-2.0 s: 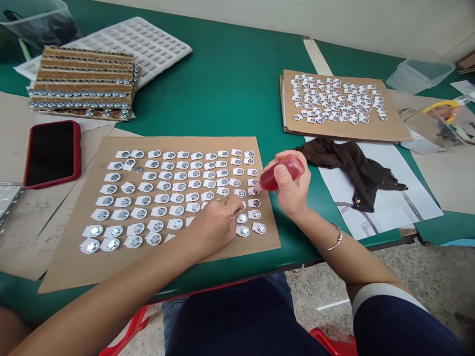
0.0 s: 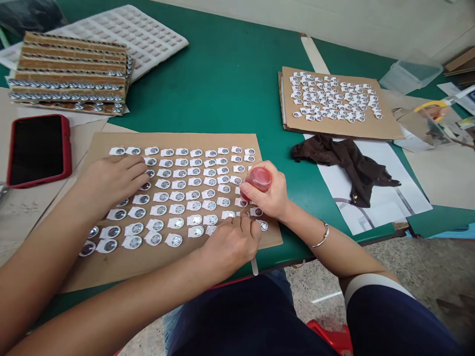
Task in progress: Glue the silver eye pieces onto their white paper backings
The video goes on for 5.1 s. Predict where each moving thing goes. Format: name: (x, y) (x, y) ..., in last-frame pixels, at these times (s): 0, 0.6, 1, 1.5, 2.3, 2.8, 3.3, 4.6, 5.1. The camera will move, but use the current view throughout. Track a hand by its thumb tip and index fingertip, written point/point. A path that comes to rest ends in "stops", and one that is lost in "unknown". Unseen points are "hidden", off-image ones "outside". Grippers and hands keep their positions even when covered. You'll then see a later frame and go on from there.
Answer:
red glue squeeze bottle: (257, 182) (258, 181) (259, 179) (262, 179) (262, 182) (291, 182) (284, 199) (278, 200) (278, 201)
metal tweezers: hidden (251, 247) (251, 246) (250, 242) (228, 207) (228, 190) (221, 189) stops
right hand: (240, 187)/(250, 175) (241, 186)/(252, 174) (242, 183)/(254, 173) (244, 185)/(256, 172) (244, 189)/(256, 176) (280, 180)/(288, 159) (267, 202)/(274, 190) (262, 205)/(270, 192) (261, 205)/(269, 193)

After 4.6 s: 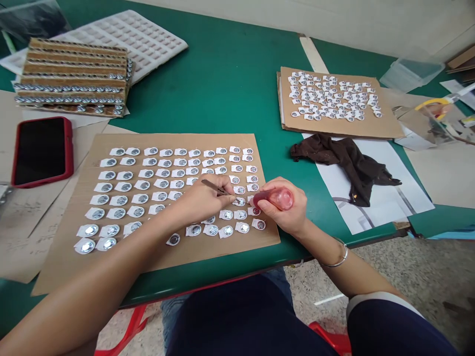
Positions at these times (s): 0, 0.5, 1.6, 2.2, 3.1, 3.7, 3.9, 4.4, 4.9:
red glue squeeze bottle: (274, 199) (273, 200) (272, 200) (269, 202) (304, 149) (290, 169) (287, 171) (261, 184) (250, 193)
metal tweezers: (219, 189) (219, 189) (219, 189) (220, 189) (200, 200) (221, 225) (224, 225) (248, 264) (250, 266)
left hand: (236, 197)/(232, 198) (236, 198)/(232, 198) (235, 198)/(232, 199) (235, 198)/(232, 199) (236, 203)/(230, 202) (236, 224)/(238, 221) (234, 225)/(239, 221) (242, 241)/(247, 244) (247, 243)/(248, 244)
right hand: (257, 203)/(265, 191) (257, 204)/(264, 192) (255, 205)/(263, 193) (252, 207)/(259, 194) (306, 136)/(289, 145) (295, 154)/(278, 163) (288, 157)/(275, 165) (245, 190)/(252, 184) (231, 203)/(242, 196)

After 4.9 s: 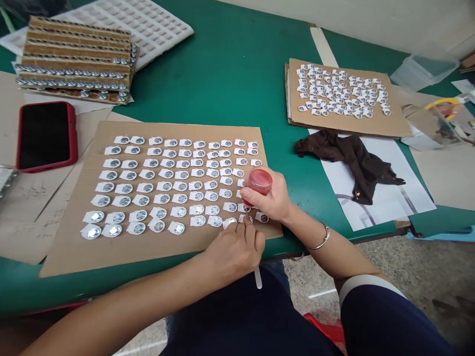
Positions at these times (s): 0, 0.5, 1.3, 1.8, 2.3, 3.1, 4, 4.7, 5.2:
red glue squeeze bottle: (257, 185) (256, 184) (257, 182) (258, 181) (260, 180) (263, 181) (309, 203) (288, 211) (286, 211)
metal tweezers: (254, 256) (254, 256) (253, 255) (253, 255) (253, 255) (252, 255) (230, 201) (227, 205) (227, 206)
left hand: (251, 234)/(252, 235) (251, 235)/(252, 237) (251, 233)/(253, 235) (251, 234)/(252, 236) (250, 233)/(251, 238) (250, 233)/(252, 236) (241, 204)/(241, 210) (241, 210)/(240, 213) (241, 211)/(240, 213)
right hand: (238, 194)/(249, 188) (237, 194)/(249, 187) (238, 190)/(249, 186) (240, 188)/(249, 185) (241, 187)/(250, 182) (245, 188)/(253, 182) (300, 202)/(306, 181) (275, 209)/(284, 201) (273, 209)/(283, 201)

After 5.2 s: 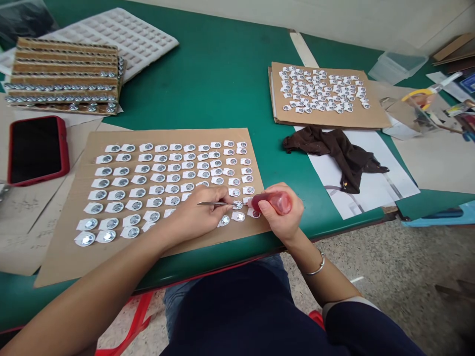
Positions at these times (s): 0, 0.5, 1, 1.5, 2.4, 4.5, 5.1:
red glue squeeze bottle: (272, 204) (272, 207) (271, 208) (271, 208) (268, 208) (285, 180) (283, 173)
metal tweezers: (217, 204) (217, 204) (217, 204) (218, 204) (218, 204) outside outside
cardboard sheet with rows of eye pieces: (165, 193) (165, 193) (165, 193) (165, 193) (165, 193) (179, 190) (180, 183)
left hand: (230, 207)/(229, 210) (230, 207)/(228, 210) (230, 207)/(230, 209) (230, 207)/(229, 209) (231, 206)/(231, 210) (41, 198)/(17, 200) (64, 190)/(41, 191)
right hand: (260, 203)/(268, 195) (260, 206)/(268, 196) (258, 207)/(267, 198) (259, 207)/(267, 198) (255, 209)/(264, 200) (298, 162)/(290, 169) (298, 153)/(283, 165)

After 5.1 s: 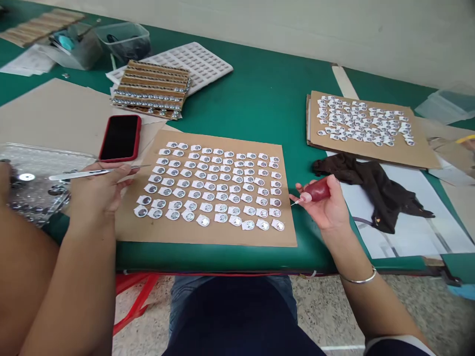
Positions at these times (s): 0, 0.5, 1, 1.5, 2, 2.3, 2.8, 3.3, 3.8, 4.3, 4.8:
red glue squeeze bottle: (315, 192) (356, 172) (340, 174) (337, 177) (331, 180) (306, 190) (296, 195) (295, 194) (296, 193) stops
metal tweezers: (95, 173) (142, 160) (258, 217) (260, 220) (266, 224) (275, 251) stops
left hand: (139, 170)/(125, 167) (188, 160)/(178, 151) (273, 217)/(274, 218) (272, 219)/(275, 219) (273, 221)/(278, 223) (276, 234)/(277, 239) (280, 240)/(279, 242) stops
right hand: (335, 176)/(316, 184) (383, 159)/(350, 170) (357, 162)/(332, 166) (352, 165)/(332, 165) (341, 171)/(327, 168) (295, 190)/(300, 184) (281, 197)/(289, 191) (280, 197)/(288, 190) (282, 194)/(290, 189) (283, 193)/(291, 188) (284, 193)/(294, 188)

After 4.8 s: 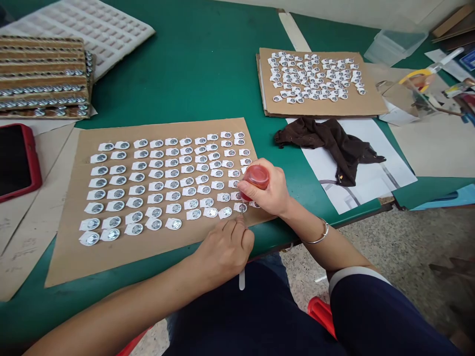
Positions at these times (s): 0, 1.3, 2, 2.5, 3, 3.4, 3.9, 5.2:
red glue squeeze bottle: (254, 181) (281, 217) (272, 215) (274, 214) (275, 213) (276, 212) (276, 211) (278, 208)
metal tweezers: (242, 255) (221, 199) stops
left hand: (243, 235)/(245, 236) (237, 207)/(235, 210) stops
right hand: (236, 186)/(248, 176) (267, 219)/(277, 203) (257, 217)/(266, 204) (260, 216)/(268, 203) (262, 213)/(269, 202) (264, 212)/(270, 202) (264, 210)/(271, 201) (266, 206)/(273, 198)

